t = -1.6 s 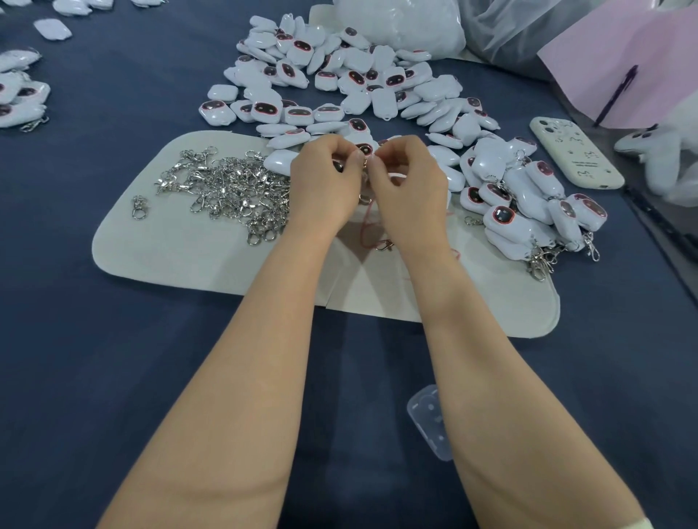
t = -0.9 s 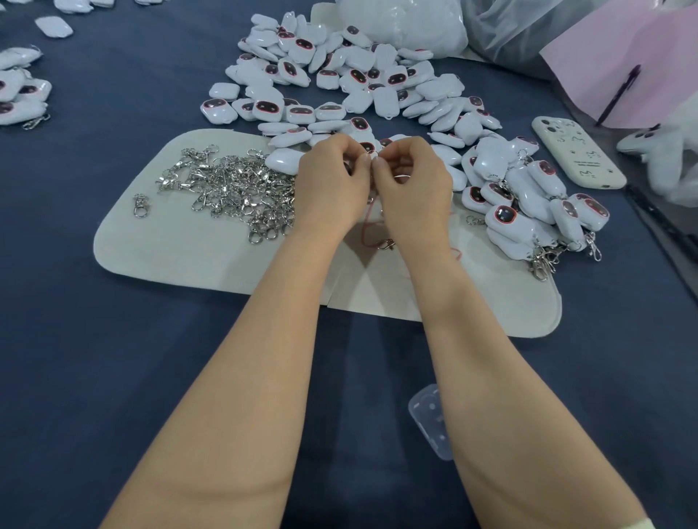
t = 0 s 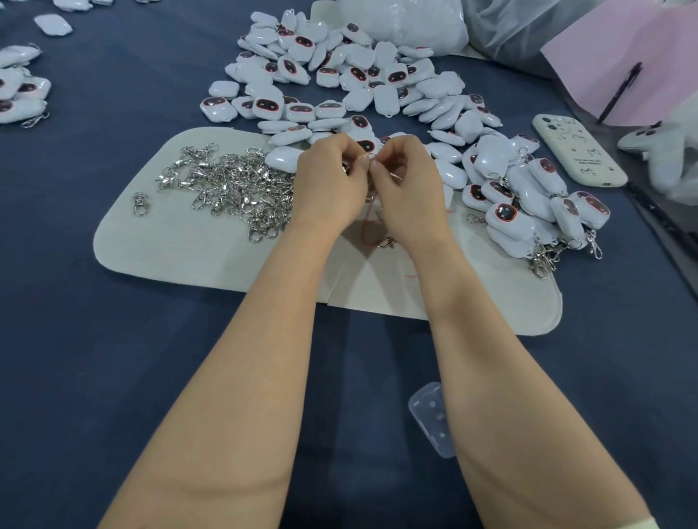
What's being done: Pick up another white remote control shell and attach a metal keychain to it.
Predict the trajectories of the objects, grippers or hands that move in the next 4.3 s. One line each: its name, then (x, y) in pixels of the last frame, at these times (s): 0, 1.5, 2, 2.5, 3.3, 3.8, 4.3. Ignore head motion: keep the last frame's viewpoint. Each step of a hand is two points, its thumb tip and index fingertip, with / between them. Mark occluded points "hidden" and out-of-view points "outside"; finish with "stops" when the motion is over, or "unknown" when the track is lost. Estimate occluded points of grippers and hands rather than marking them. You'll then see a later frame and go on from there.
white remote shell with red-black button panel: (348, 166) (335, 160) (344, 161) (334, 158) (341, 159) stops
metal keychain clasp with ring: (371, 166) (358, 192) (360, 175) (371, 174) (370, 164) stops
left hand: (359, 150)/(363, 157) (341, 134)/(340, 138) (336, 125)/(341, 132) (341, 129)/(352, 138) (360, 151)/(363, 152) (362, 151)/(363, 154) (357, 153)/(362, 151)
right hand: (376, 166)/(377, 160) (375, 183)/(364, 178) (371, 163)/(361, 151) (376, 155)/(377, 144) (376, 157)/(379, 152) (378, 155)/(381, 154) (369, 162)/(379, 157)

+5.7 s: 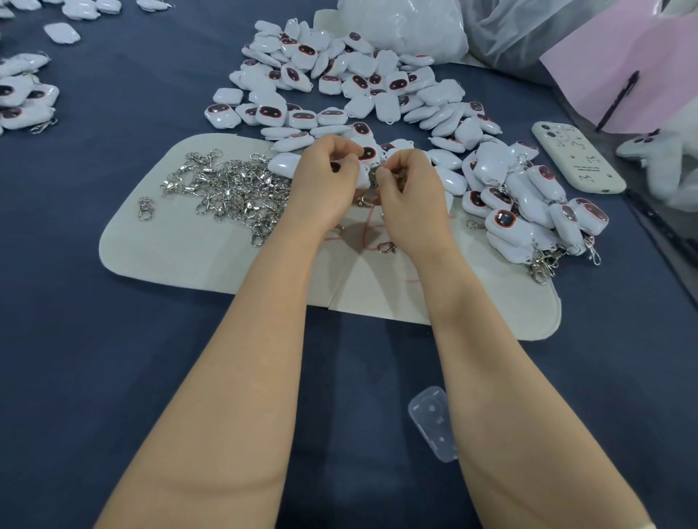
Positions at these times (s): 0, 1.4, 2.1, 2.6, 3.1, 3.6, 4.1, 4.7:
white remote shell with red-black button panel: (345, 170) (344, 166) (334, 160) (346, 172) stops
left hand: (349, 155)/(363, 149) (359, 151)/(353, 146) (346, 148)/(349, 129) (366, 169)/(369, 168) (360, 163)/(362, 169) (358, 166)/(362, 167) (356, 163)/(360, 164) (363, 161)/(369, 163)
right hand: (386, 170)/(384, 170) (376, 175)/(373, 180) (384, 170)/(380, 176) (379, 169)/(381, 170) stops

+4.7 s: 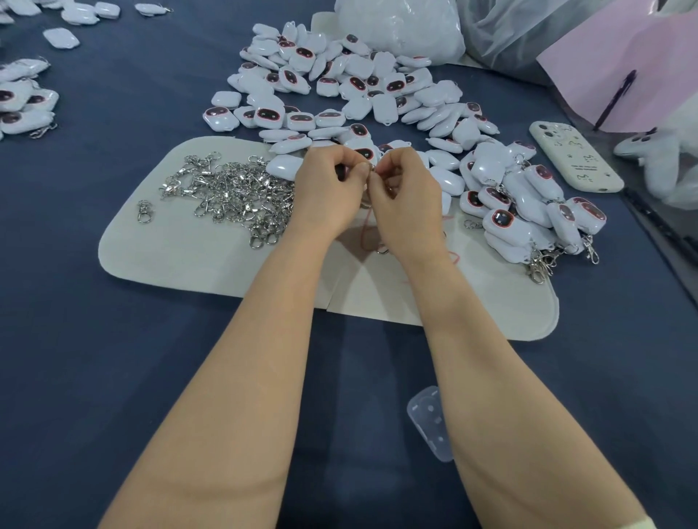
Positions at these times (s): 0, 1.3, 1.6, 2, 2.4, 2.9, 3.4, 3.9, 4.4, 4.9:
white remote shell with red-black button panel: (342, 172) (343, 169) (348, 165) (364, 173) (347, 168) (353, 153) (345, 148) (353, 154) (350, 153) (355, 157)
metal keychain clasp with ring: (370, 175) (366, 186) (377, 172) (387, 165) (369, 167) (387, 152) (385, 173) (394, 155) (374, 147) (382, 156)
left hand: (360, 162)/(367, 165) (346, 165)/(347, 141) (351, 160)/(351, 136) (373, 155)/(373, 181) (344, 146)/(347, 159) (352, 143)/(362, 154) (361, 128)/(348, 156) (354, 145)/(354, 154) (349, 142)/(359, 150) (357, 134)/(355, 145)
right hand: (374, 174)/(376, 170) (378, 189)/(371, 185) (376, 178)/(374, 163) (398, 158)/(385, 147) (378, 168)/(361, 156) (383, 152)/(375, 151) (375, 171)/(368, 171) (379, 154)/(376, 155) (371, 155)/(365, 143) (392, 154)/(383, 160)

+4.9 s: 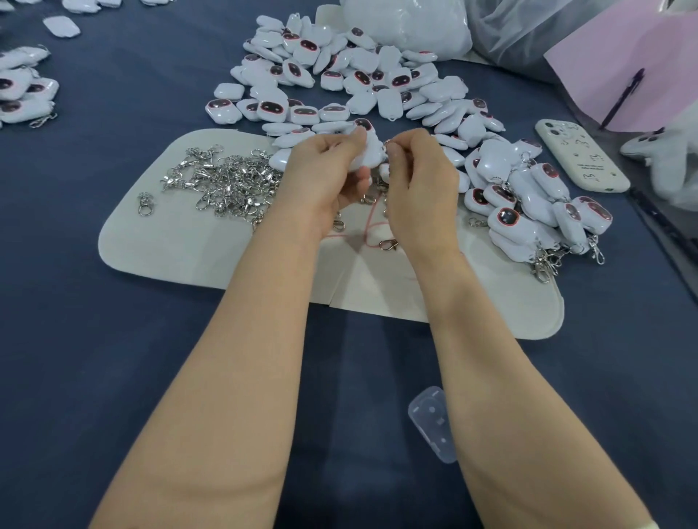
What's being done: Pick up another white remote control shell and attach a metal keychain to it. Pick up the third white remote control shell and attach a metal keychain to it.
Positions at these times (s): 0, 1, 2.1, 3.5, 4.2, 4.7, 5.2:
white remote shell with red-black button panel: (360, 152) (352, 150) (484, 171) (483, 180) stops
metal keychain clasp with ring: (387, 152) (400, 158) hidden hidden hidden hidden hidden
white remote shell with red-black button panel: hidden hidden hidden (364, 188) (357, 196) (351, 194) (351, 195)
metal keychain clasp with ring: hidden hidden hidden (419, 171) (403, 173) (409, 175) (379, 179)
left hand: (363, 128)/(360, 140) (354, 132)/(351, 141) (361, 127)/(366, 129) (365, 181)/(360, 176) (387, 182)/(380, 183) (373, 179)/(380, 186) (368, 178)/(381, 188)
right hand: (397, 149)/(388, 155) (392, 157)/(384, 153) (433, 195)/(436, 177) (415, 182)/(425, 166) (395, 178)/(403, 172) (405, 182)/(409, 166) (385, 186)/(378, 179)

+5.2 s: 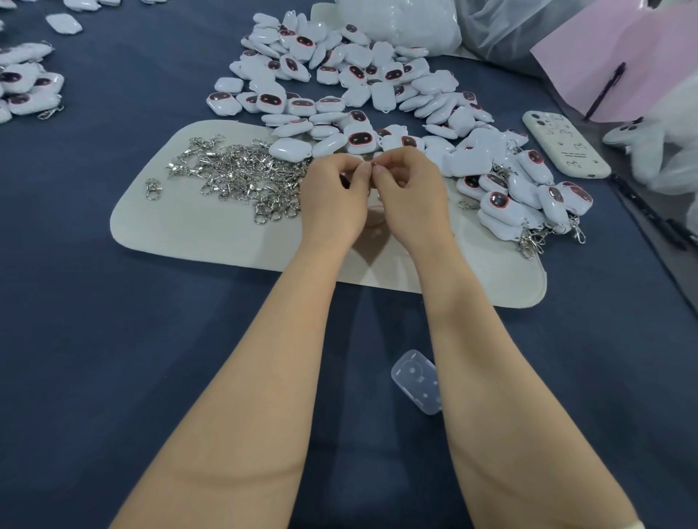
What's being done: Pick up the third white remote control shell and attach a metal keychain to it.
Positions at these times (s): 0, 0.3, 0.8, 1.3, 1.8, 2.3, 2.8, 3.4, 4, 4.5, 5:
metal keychain clasp with ring: (373, 164) (379, 176) (399, 160) (378, 172) (367, 168) (372, 171) (376, 166) (372, 166) (368, 170) (376, 176) (370, 169)
left hand: (363, 162)/(375, 172) (369, 173)/(376, 170) (362, 164)/(371, 171) (367, 166)/(370, 165) (362, 166)/(367, 165) (365, 163)/(371, 164) (370, 166)/(367, 167) (359, 164)/(363, 166) (351, 167)/(356, 168) (360, 168)/(366, 168) (358, 170)/(363, 170)
right hand: (379, 170)/(373, 164) (385, 165)/(380, 164) (404, 162)/(393, 150) (383, 165)/(380, 158) (380, 167)/(368, 155) (380, 165)/(375, 160) (389, 162)/(378, 154) (379, 170)/(378, 160) (372, 177)/(375, 169) (381, 178)/(385, 168) (377, 177)/(382, 169)

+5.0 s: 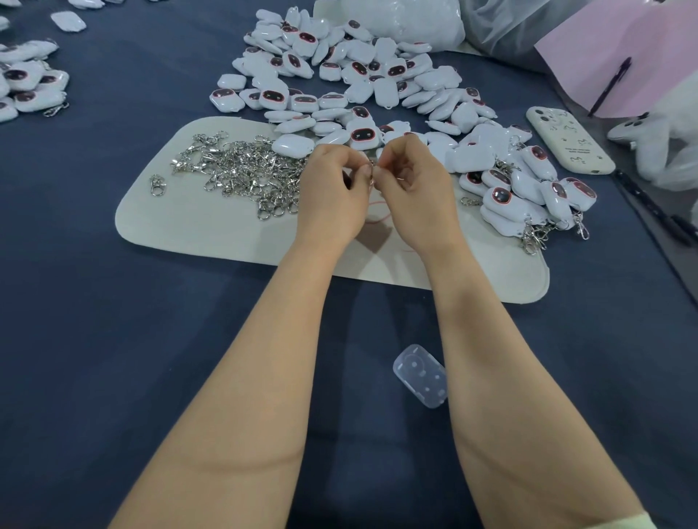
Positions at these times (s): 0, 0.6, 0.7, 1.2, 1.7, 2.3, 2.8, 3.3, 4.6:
white remote shell with red-black button panel: (349, 177) (358, 173) (361, 175) (360, 175) (359, 176) (355, 171) (359, 167) (354, 166) (356, 161)
metal keychain clasp with ring: (372, 165) (386, 178) (386, 176) (384, 175) (382, 174) (385, 173) (391, 162) (391, 175) (394, 175)
left hand: (361, 166)/(366, 166) (371, 171)/(358, 142) (375, 174)/(360, 144) (374, 175)/(359, 147) (370, 178)/(359, 149) (360, 168)/(352, 149) (359, 159)/(358, 165) (353, 157)/(352, 154) (359, 151)/(357, 141)
right hand: (380, 173)/(384, 164) (395, 171)/(390, 163) (394, 171)/(389, 162) (395, 170)/(389, 162) (392, 174)/(383, 167) (382, 173)/(374, 159) (395, 157)/(393, 148) (394, 170)/(382, 169) (388, 171)/(378, 166)

